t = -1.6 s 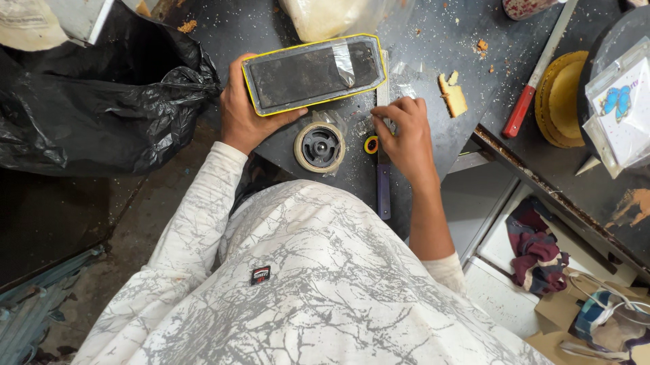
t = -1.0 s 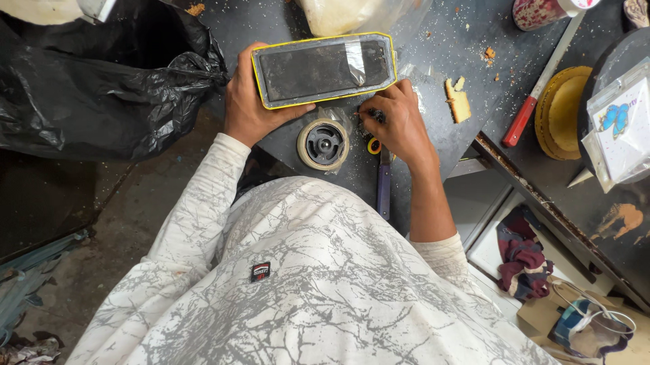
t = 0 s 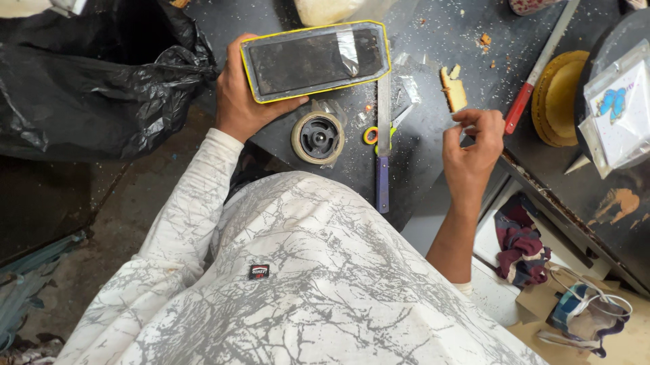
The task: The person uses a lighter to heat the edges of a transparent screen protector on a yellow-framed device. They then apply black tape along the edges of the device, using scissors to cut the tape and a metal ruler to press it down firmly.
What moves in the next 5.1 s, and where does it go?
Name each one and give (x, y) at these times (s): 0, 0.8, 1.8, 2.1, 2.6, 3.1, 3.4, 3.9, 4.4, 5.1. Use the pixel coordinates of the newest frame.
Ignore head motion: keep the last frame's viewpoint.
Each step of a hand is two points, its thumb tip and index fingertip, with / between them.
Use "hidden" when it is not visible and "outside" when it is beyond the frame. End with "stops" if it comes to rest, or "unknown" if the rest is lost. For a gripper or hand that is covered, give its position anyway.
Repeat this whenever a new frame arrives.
small clear tape scrap: (363, 120) (362, 119) (375, 99) (364, 96) (362, 93) (372, 85) (371, 86) (364, 92) (358, 97) (367, 104)
right hand: (458, 125)/(457, 121) (367, 120)/(374, 118) (385, 100)/(387, 96) (375, 100)/(371, 100) (373, 94)/(369, 96) (380, 86)/(378, 89) (378, 87)/(375, 89) (453, 98)/(442, 97) (367, 105)/(359, 86) (368, 103)/(372, 98)

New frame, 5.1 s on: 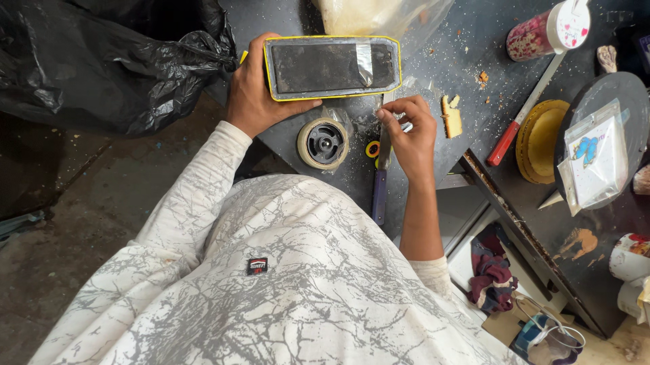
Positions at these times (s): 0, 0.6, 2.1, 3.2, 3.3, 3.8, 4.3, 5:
small clear tape scrap: (380, 112) (397, 120) (405, 183) (408, 215) (407, 219) (411, 240) (420, 263) (387, 147)
right hand: (379, 113)/(383, 108) (396, 129)/(397, 123) (415, 196)/(408, 185) (414, 222)/(403, 214) (414, 225)/(402, 216) (414, 244)/(404, 236) (428, 264)/(411, 255) (390, 153)/(395, 151)

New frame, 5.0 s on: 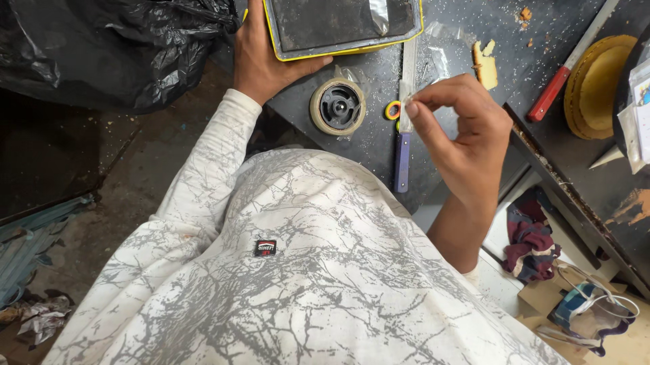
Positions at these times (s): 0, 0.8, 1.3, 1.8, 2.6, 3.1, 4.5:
yellow-framed device: (343, 18) (326, 43) (306, 41) (352, 32) (366, 10) (356, 20) (357, 40)
small clear tape scrap: (407, 101) (371, 167) (383, 154) (362, 143) (386, 161) (427, 131) (409, 129)
left hand: (324, 61)/outside (319, 67)/(288, 12) (326, 60)/(290, 18) (370, 46)/(335, 1) (354, 48)/outside (338, 65)/outside (343, 85)/(292, 17)
right hand: (411, 108)/(417, 106) (375, 179)/(377, 173) (390, 159)/(392, 154) (364, 153)/(366, 151) (398, 158)/(385, 159) (426, 136)/(421, 142) (411, 139)/(416, 140)

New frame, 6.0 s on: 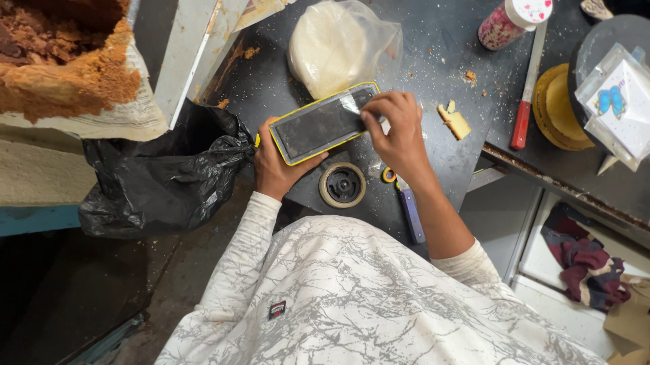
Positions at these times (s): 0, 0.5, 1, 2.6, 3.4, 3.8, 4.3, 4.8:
yellow-framed device: (327, 122) (352, 149) (354, 147) (315, 123) (345, 129) (393, 62) stops
shiny clear tape strip: (351, 104) (395, 107) (393, 97) hidden hidden hidden hidden hidden
left hand: (324, 155)/(278, 119) (316, 167)/(300, 148) (320, 167)/(297, 143) (323, 161)/(271, 126) (420, 163)/(398, 122) (615, 187)/(608, 206) (623, 179)/(604, 180) (628, 201)/(608, 198)
right hand: (365, 116)/(367, 111) (405, 98)/(403, 99) (415, 70)/(410, 76) (368, 158)/(353, 159) (619, 195)/(603, 184) (551, 243)/(577, 214) (599, 220)/(620, 231) (648, 213)/outside

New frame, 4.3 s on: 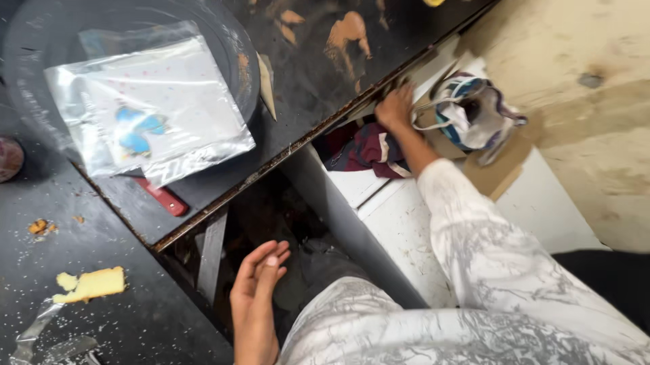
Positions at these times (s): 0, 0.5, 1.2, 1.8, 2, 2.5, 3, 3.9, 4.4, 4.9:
black tape roll: hidden hidden (261, 277) outside outside outside outside outside outside outside
left hand: (272, 260)/(276, 245) (306, 246)/(303, 234) (269, 310)/(260, 282) outside outside outside outside outside outside outside
right hand: (376, 103)/(399, 84) (392, 53)/(413, 45) (276, 298)/(272, 285) outside outside outside outside outside outside outside

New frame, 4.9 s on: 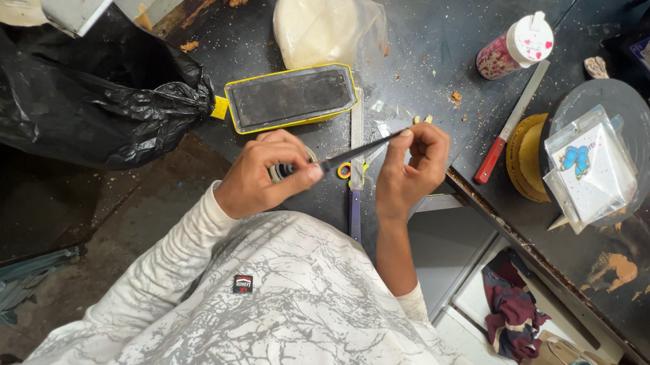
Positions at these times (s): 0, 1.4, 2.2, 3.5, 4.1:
black tape roll: (291, 170) (258, 137) (257, 140) (256, 142) (252, 143)
left hand: (319, 172)/(306, 171) (280, 149)/(265, 142) (280, 143)/(262, 142) stops
right hand: (405, 131)/(408, 134) (367, 102)/(366, 104) (360, 100)/(360, 104) (355, 110)/(350, 102) (350, 116)/(343, 104)

